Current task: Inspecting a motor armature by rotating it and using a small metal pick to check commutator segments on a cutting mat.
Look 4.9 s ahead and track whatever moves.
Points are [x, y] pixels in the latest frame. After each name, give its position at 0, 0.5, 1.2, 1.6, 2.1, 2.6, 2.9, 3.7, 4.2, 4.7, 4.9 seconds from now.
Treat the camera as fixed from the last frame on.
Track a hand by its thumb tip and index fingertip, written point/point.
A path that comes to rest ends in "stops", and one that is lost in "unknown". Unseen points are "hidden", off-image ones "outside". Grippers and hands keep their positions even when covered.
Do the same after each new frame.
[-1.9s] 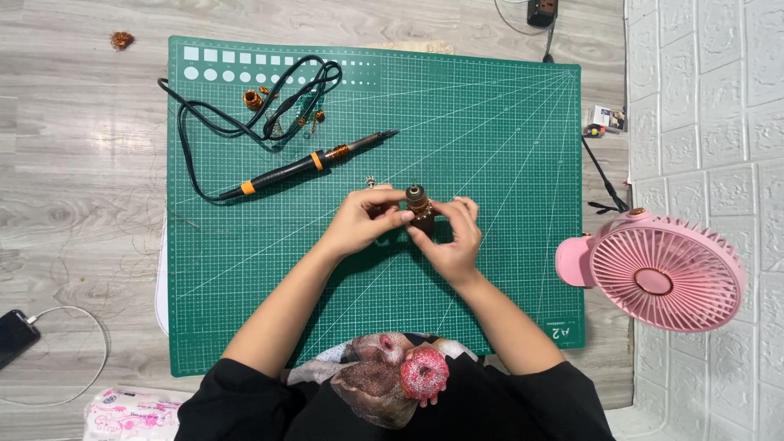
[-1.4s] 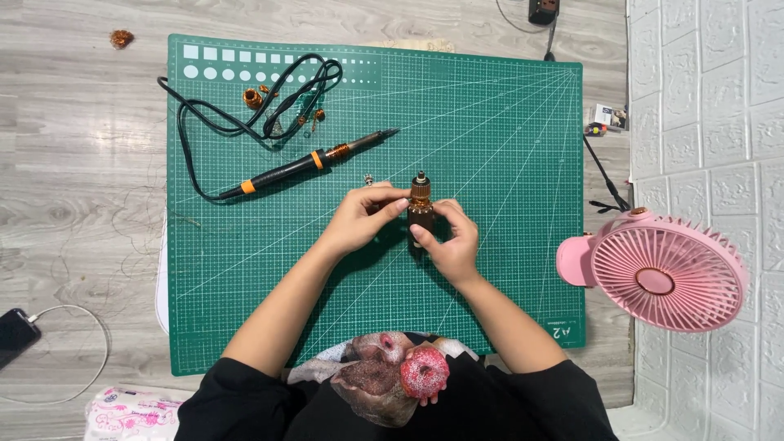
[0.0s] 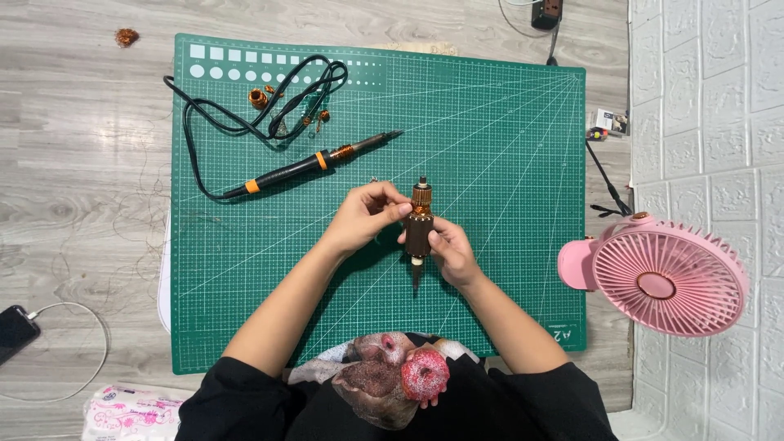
motor armature with copper windings: [419, 229] [418, 236] [412, 207] [415, 208] [418, 207] [419, 209] [420, 209] [420, 210] [419, 218] stops
small metal pick: [375, 180] [386, 193] [363, 178] [365, 179] [366, 180] [368, 181] stops
left hand: [410, 211]/[412, 205] [412, 231]/[428, 218] [409, 209]/[408, 194] [412, 213]/[411, 198] [410, 209]/[412, 195] [413, 210]/[414, 196] [412, 212]/[413, 198] [413, 213]/[413, 200] [408, 215]/[408, 205] stops
right hand: [431, 233]/[410, 223] [433, 239]/[406, 233] [405, 232]/[423, 199] [401, 233]/[425, 210] [406, 227]/[426, 209] [406, 231]/[425, 210] [403, 234]/[425, 211] [404, 230]/[424, 212] [405, 233]/[416, 215] [413, 236]/[413, 221] [416, 238]/[412, 222]

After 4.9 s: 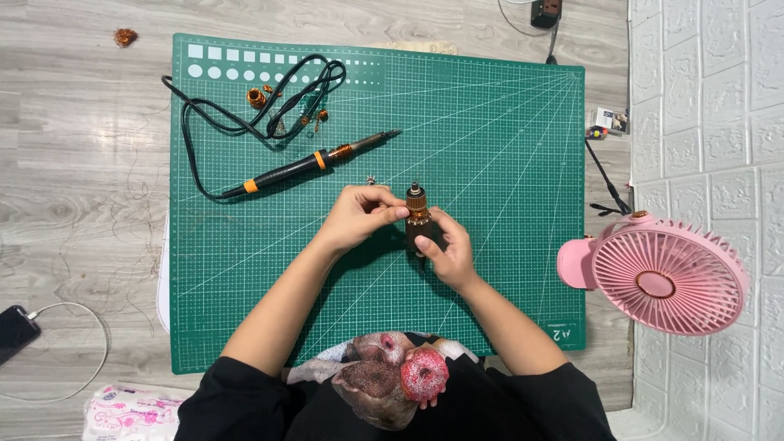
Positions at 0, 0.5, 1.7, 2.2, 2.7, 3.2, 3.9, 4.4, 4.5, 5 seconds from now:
left hand: [406, 215]/[406, 210] [409, 221]/[410, 212] [414, 219]/[416, 203] [405, 217]/[408, 205] [412, 223]/[413, 211] [413, 230]/[415, 212] [412, 229]/[414, 212] [408, 228]/[404, 215] stops
right hand: [416, 238]/[412, 222] [426, 238]/[409, 222] [401, 241]/[419, 214] [407, 234]/[408, 208] [406, 243]/[410, 203] [404, 245]/[407, 209] [405, 251]/[418, 208] [401, 250]/[414, 223] [401, 250]/[412, 223] [408, 241]/[405, 215]

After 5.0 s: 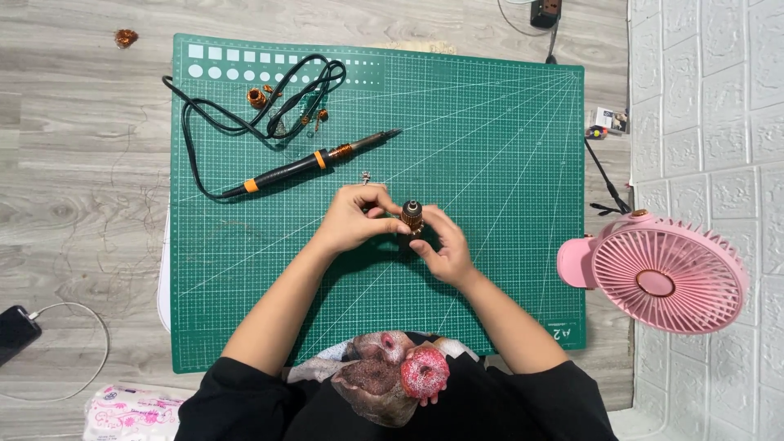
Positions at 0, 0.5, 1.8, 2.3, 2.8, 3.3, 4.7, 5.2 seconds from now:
motor armature with copper windings: [410, 227] [413, 226] [421, 219] [422, 218] [423, 218] [424, 220] [422, 236] [419, 216]
small metal pick: [365, 179] [370, 183] [372, 185] [372, 186] [375, 183] [377, 184] [397, 197] [382, 186]
left hand: [405, 231]/[399, 215] [412, 228]/[411, 212] [410, 211]/[417, 204] [410, 210]/[417, 200] [411, 211]/[414, 200] [414, 215]/[416, 204] [417, 235]/[428, 217] [416, 225]/[420, 202]
right hand: [408, 240]/[405, 215] [411, 240]/[406, 212] [426, 228]/[408, 212] [429, 227]/[408, 210] [431, 229]/[410, 205] [410, 239]/[409, 223] [401, 266]/[391, 227] [401, 240]/[421, 209]

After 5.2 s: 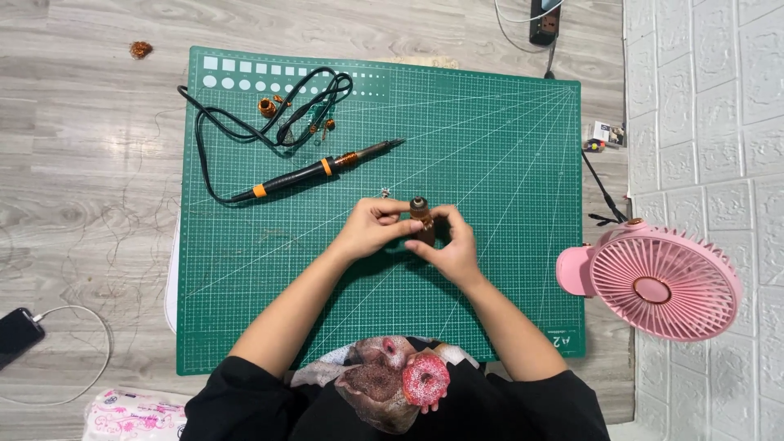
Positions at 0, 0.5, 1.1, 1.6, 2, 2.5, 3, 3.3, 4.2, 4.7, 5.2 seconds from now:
small metal pick: [386, 194] [379, 190] [377, 189] [383, 189] [387, 195] [378, 189] [379, 189] [377, 188] [375, 188] stops
left hand: [419, 232]/[422, 209] [417, 225]/[417, 208] [411, 223]/[414, 207] [414, 233]/[412, 215] [418, 238]/[422, 216] [414, 226]/[414, 208] [413, 231]/[414, 212] [411, 229]/[412, 213] stops
right hand: [404, 247]/[424, 216] [411, 234]/[415, 219] [425, 228]/[415, 213] [432, 233]/[408, 221] [436, 229]/[408, 219] [419, 233]/[415, 210] [403, 242]/[420, 222] [408, 239]/[415, 220] [425, 234]/[405, 216] [403, 240]/[424, 215] [414, 233]/[417, 219]

